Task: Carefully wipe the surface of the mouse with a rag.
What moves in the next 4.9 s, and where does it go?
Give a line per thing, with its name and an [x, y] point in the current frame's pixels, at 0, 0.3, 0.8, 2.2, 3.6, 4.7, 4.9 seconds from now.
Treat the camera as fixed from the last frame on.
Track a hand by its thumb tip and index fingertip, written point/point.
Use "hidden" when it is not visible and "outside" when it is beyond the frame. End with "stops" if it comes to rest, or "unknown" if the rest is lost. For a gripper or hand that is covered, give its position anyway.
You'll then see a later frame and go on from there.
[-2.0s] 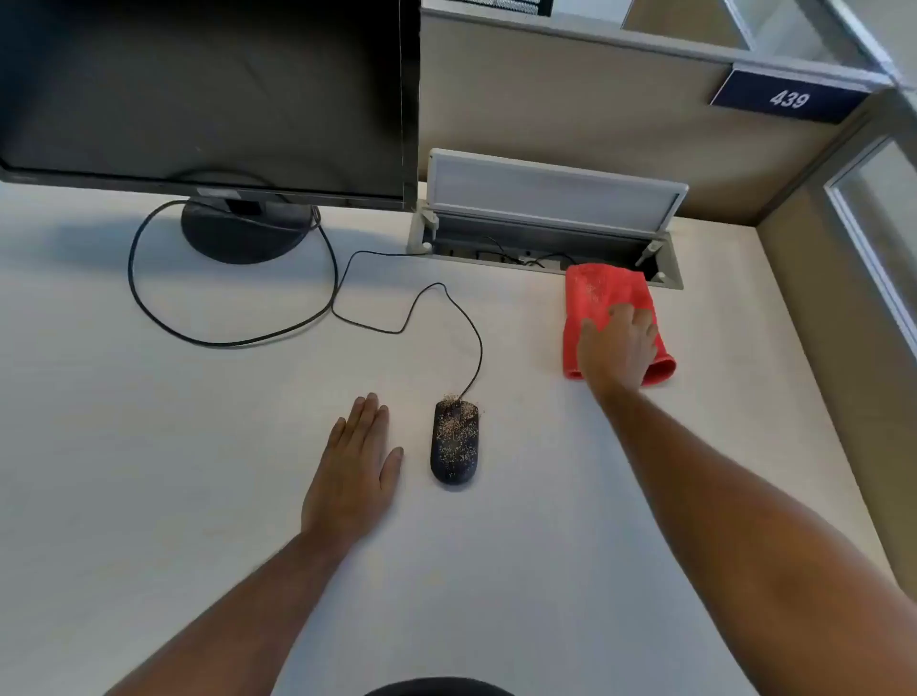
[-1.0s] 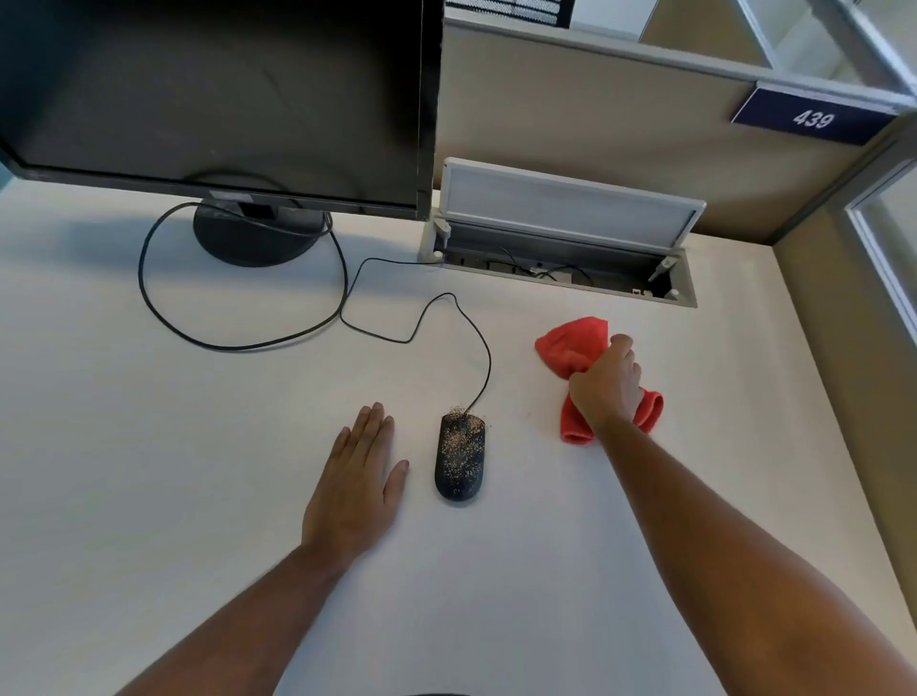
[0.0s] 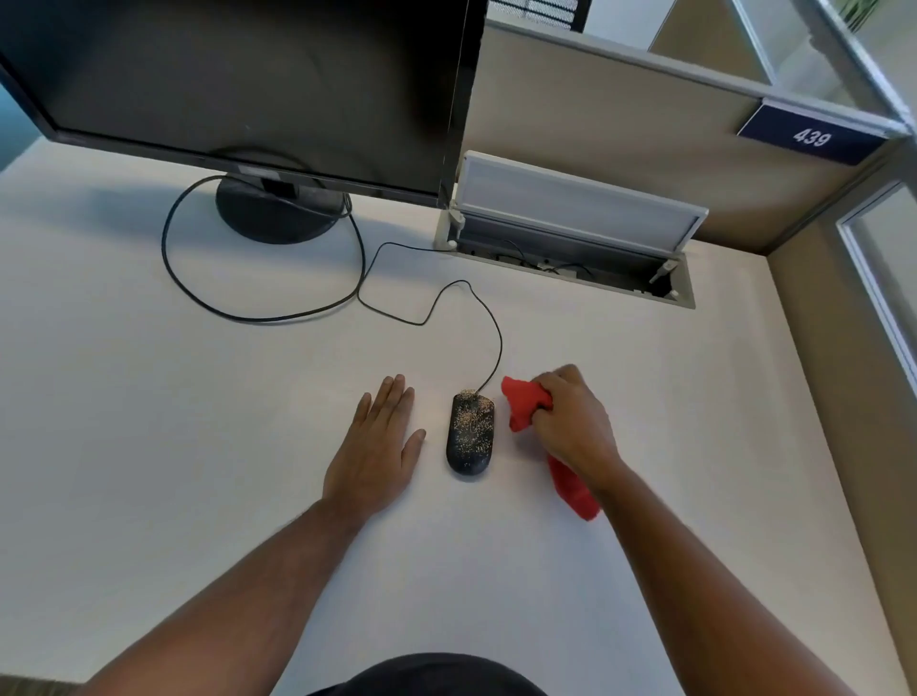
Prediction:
red rag: [550, 442] [517, 413] [530, 401] [542, 440] [530, 459] [533, 395] [515, 398]
left hand: [416, 432]/[406, 393] [415, 431]/[404, 391] [417, 432]/[407, 391] [470, 493]/[452, 382] [475, 490]/[459, 390] [478, 486]/[450, 375] [476, 490]/[456, 374]
right hand: [542, 415]/[528, 398] [486, 398]/[470, 392] [494, 389]/[480, 381] [529, 413]/[501, 383] [498, 428]/[479, 427] [487, 404]/[458, 396] [481, 405]/[444, 400]

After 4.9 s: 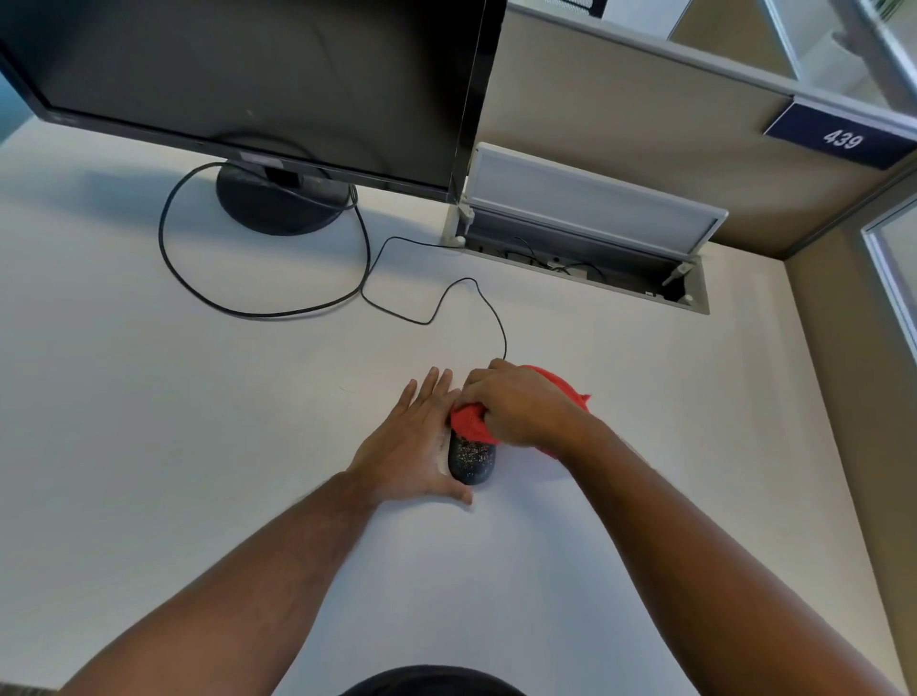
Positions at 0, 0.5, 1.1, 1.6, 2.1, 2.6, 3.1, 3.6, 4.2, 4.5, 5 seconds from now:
red rag: [523, 406] [508, 423] [580, 443] [537, 443] [520, 470] [550, 507] [509, 477] [523, 497] [515, 462] [544, 449] [525, 429]
left hand: [480, 500]/[462, 378] [481, 491]/[467, 387] [479, 492]/[467, 392] [480, 492]/[469, 389] [474, 514]/[468, 384] [467, 519]/[464, 385] [470, 475]/[461, 385] [473, 509]/[467, 385] [474, 500]/[464, 393] stops
right hand: [487, 413]/[449, 406] [485, 449]/[449, 428] [558, 448]/[529, 441] [504, 447]/[491, 421] [486, 462]/[489, 425] [505, 515]/[499, 490] [485, 537]/[447, 493] [520, 486]/[505, 448] [495, 486]/[480, 456] [540, 430]/[519, 407] [510, 414]/[494, 389]

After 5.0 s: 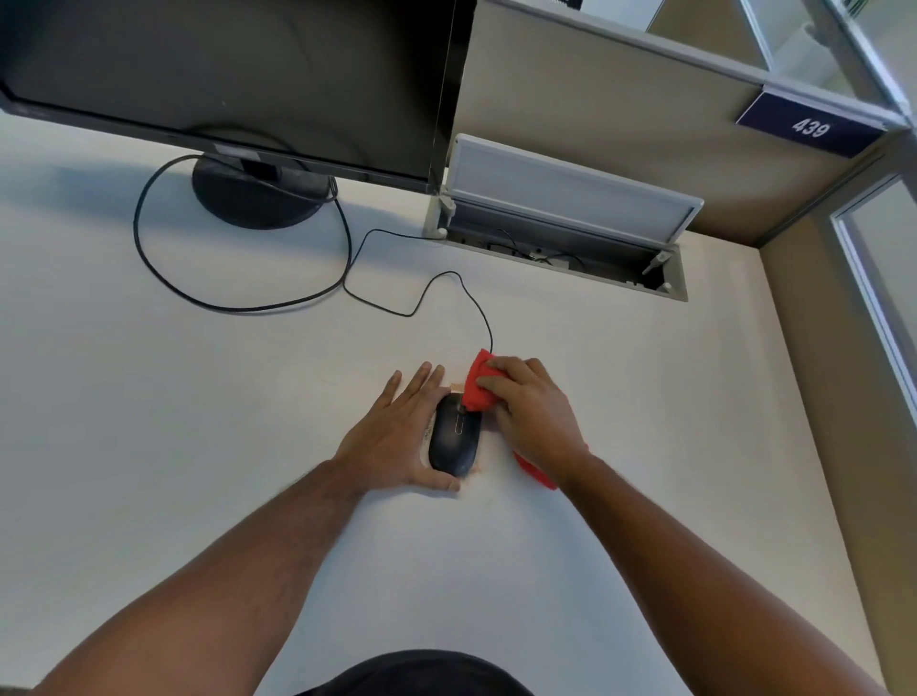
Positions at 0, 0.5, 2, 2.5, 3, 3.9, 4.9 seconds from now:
red rag: [509, 416] [528, 391] [508, 414] [508, 434] [536, 397] [491, 402] [503, 438]
left hand: [462, 484]/[450, 385] [463, 485]/[451, 384] [462, 485]/[450, 385] [463, 485]/[449, 386] [463, 486]/[451, 386] [463, 491]/[435, 363] [463, 489]/[447, 377]
right hand: [493, 402]/[477, 378] [486, 412]/[468, 383] [493, 405]/[483, 387] [503, 415]/[491, 412] [506, 399]/[497, 381] [484, 389]/[461, 372] [487, 461]/[471, 447]

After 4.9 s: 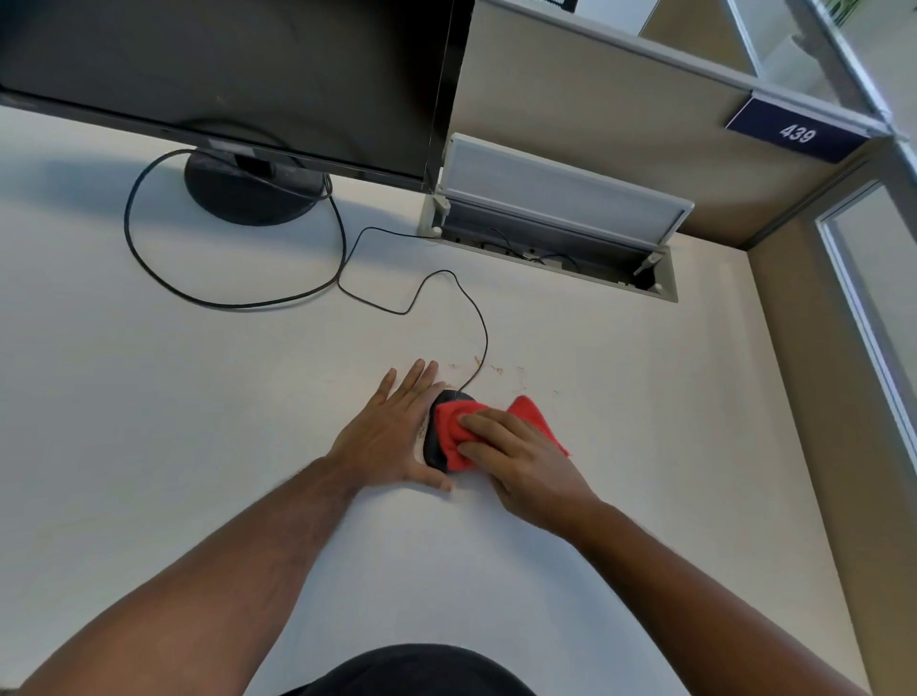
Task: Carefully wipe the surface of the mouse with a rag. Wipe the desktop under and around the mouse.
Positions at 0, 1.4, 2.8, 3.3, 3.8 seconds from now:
red rag: [497, 435] [565, 382] [478, 471] [553, 579] outside
black wired mouse: [446, 431] [373, 383] [388, 425] [455, 432] [452, 430]
left hand: [457, 485]/[441, 375] [401, 426]/[358, 343] [412, 479]/[377, 383] [472, 488]/[443, 390] [463, 482]/[448, 386]
right hand: [481, 457]/[465, 443] [551, 371]/[563, 341] [481, 490]/[441, 495] unknown

